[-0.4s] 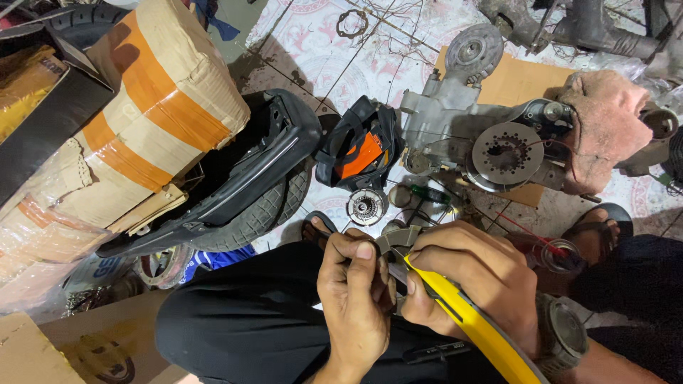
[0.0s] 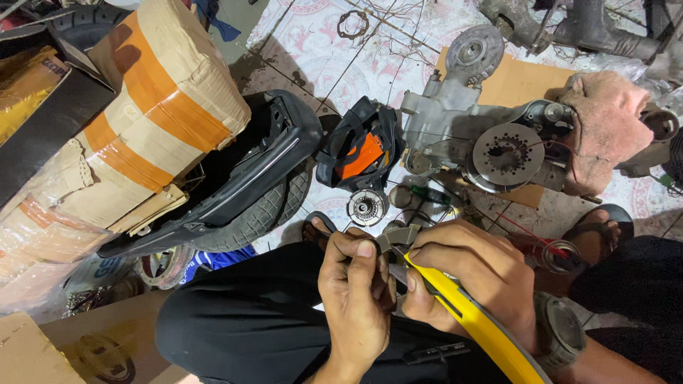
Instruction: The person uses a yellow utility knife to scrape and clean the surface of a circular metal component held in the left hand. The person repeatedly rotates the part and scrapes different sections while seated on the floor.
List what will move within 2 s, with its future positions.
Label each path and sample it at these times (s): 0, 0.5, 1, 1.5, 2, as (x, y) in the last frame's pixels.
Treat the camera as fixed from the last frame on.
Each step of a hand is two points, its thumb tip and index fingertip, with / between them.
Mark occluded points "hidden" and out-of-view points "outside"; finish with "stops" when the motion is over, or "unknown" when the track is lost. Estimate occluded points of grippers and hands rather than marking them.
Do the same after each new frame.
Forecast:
yellow utility knife: (477, 323) (474, 320) (474, 319) (478, 306) (474, 245)
circular metal clutch plate: (393, 256) (391, 254) (390, 253) (389, 240) (391, 197)
left hand: (367, 249)/(362, 263) (363, 247)/(360, 264) (363, 245)/(361, 265) (365, 229)/(360, 251) (371, 186)/(367, 203)
right hand: (405, 272)/(411, 261) (402, 270)/(407, 255) (402, 270)/(405, 258) (405, 259)/(411, 234) (414, 205)/(416, 192)

